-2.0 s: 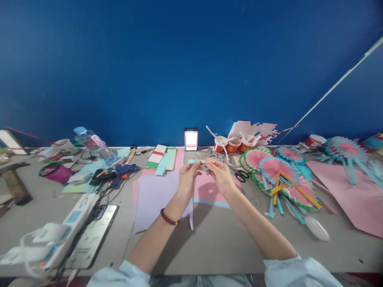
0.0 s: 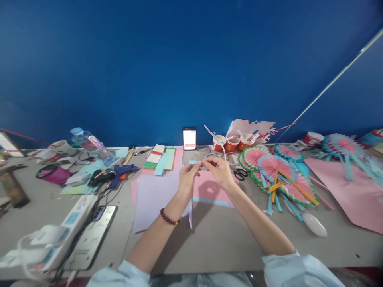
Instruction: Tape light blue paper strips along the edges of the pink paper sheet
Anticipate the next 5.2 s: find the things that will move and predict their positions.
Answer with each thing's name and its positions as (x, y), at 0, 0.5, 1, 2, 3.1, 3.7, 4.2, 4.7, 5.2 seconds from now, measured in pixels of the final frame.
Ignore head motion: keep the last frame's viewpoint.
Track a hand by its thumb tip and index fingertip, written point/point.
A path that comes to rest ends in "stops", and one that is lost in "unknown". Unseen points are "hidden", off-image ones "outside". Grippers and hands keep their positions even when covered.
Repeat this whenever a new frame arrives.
short light blue paper strip: (196, 162) (194, 161) (196, 161) (193, 159) (199, 169) (205, 178) (213, 177) (219, 180) (229, 191)
left hand: (201, 163)/(199, 167) (199, 161)/(198, 165) (202, 162)/(201, 164) (198, 159)/(197, 164) (202, 168)/(199, 158) (203, 176)/(205, 166) (211, 177)/(209, 181) (215, 180)/(212, 184) (216, 196)/(213, 191)
right hand: (204, 162)/(203, 164) (206, 162)/(202, 161) (207, 163)/(201, 163) (221, 138)/(219, 139) (203, 168)/(203, 177) (212, 177)/(212, 182) (218, 178)/(217, 180) (222, 183)/(219, 178) (234, 192)/(233, 194)

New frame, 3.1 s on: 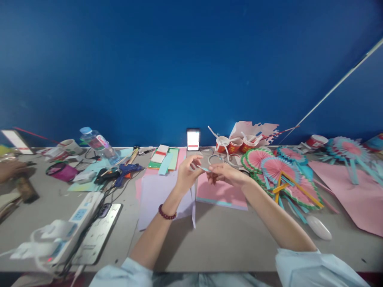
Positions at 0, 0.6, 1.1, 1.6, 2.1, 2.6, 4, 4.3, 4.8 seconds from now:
short light blue paper strip: (203, 169) (209, 178) (218, 177) (224, 180) (233, 191) (239, 205) stops
left hand: (207, 168)/(203, 158) (207, 176)/(210, 166) (216, 176)/(213, 181) (220, 179)/(216, 184) (220, 196)/(217, 191) (230, 215)/(230, 215) (234, 221)/(236, 209) stops
right hand: (208, 168)/(208, 177) (216, 177)/(216, 181) (223, 178)/(221, 180) (226, 183)/(223, 178) (238, 193)/(236, 195) (242, 202)/(242, 206) stops

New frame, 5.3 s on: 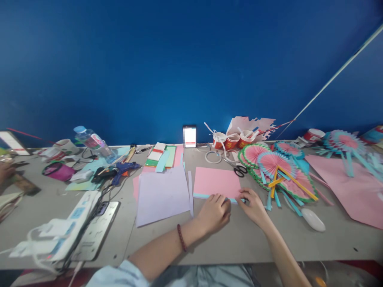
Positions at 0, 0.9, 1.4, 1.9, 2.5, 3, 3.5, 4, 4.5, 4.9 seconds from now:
left hand: (230, 215)/(230, 206) (232, 215)/(233, 200) (232, 215)/(232, 201) (232, 215)/(233, 200) (230, 214)/(230, 200) (229, 211)/(231, 192) (230, 208)/(229, 192) (228, 208)/(229, 193) (227, 205)/(229, 196) (224, 202)/(224, 200)
right hand: (238, 198)/(238, 200) (238, 197)/(239, 200) (238, 197)/(240, 201) (253, 197)/(253, 199) (236, 213)/(231, 200) (250, 213)/(245, 200) (246, 207)/(242, 202) (245, 204)/(244, 203) (246, 199)/(245, 200) (244, 195)/(246, 193)

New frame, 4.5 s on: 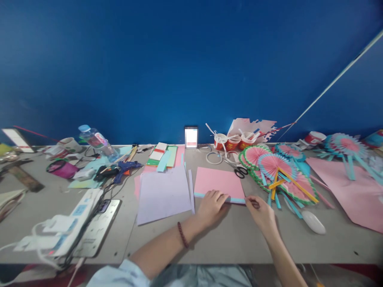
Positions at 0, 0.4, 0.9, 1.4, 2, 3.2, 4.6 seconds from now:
pink paper sheet with blue edge: (219, 183) (218, 183) (218, 184) (206, 201) (214, 206) (207, 193) (208, 193)
left hand: (227, 206)/(230, 196) (225, 202)/(224, 201) (231, 196)/(234, 195) (221, 175)/(222, 178) (214, 168)/(216, 179) (215, 171)/(212, 183) (216, 171)/(212, 182)
right hand: (247, 200)/(246, 201) (245, 196)/(246, 194) (238, 190)/(236, 189) (234, 169)/(228, 165) (220, 165)/(215, 167) (220, 166)/(217, 169) (219, 163)/(216, 166)

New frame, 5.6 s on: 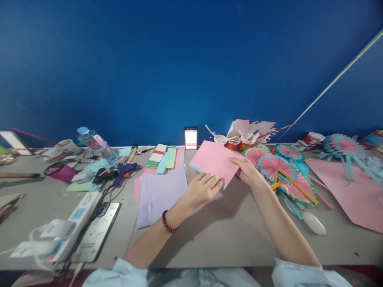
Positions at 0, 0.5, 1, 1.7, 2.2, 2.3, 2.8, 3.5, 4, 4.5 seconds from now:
pink paper sheet with blue edge: (217, 162) (211, 192) stops
lavender paper strip: (149, 204) (149, 204) (147, 198) (149, 196) (153, 190) (163, 192) (206, 206) (206, 186) (195, 166) (197, 163)
left hand: (215, 184)/(222, 181) (194, 212)/(199, 211) (151, 198)/(147, 195) (147, 202)/(147, 197) (149, 200)/(151, 194) (160, 199)/(162, 192) (202, 212)/(203, 202) (202, 172)/(201, 173) (197, 156)/(194, 160) (197, 161)/(200, 161)
right hand: (229, 157)/(226, 152) (229, 201)/(225, 200) (228, 205)/(223, 202) (225, 203)/(220, 201) (221, 201)/(216, 200) (216, 201)/(213, 201) (208, 184)/(209, 188) (204, 173)/(204, 174) (219, 161)/(214, 159) (213, 162)/(211, 162)

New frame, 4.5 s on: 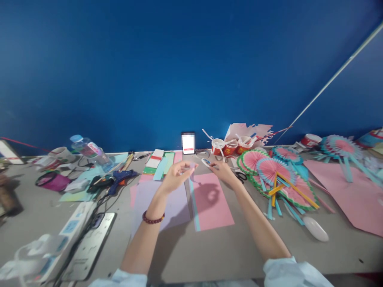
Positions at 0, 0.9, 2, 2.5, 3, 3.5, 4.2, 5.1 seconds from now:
lavender paper strip: (193, 172) (198, 171) (182, 167) (185, 163) (190, 168) stops
white double-sided tape roll: (208, 163) (204, 165) (211, 174) (209, 185) stops
left hand: (193, 169)/(196, 168) (199, 169)/(201, 170) (182, 158)/(180, 160) (187, 159)/(186, 161) (192, 164)/(195, 167) stops
right hand: (211, 167)/(209, 167) (203, 168)/(201, 162) (206, 162)/(208, 163) (203, 172)/(204, 173) (200, 169)/(203, 172) stops

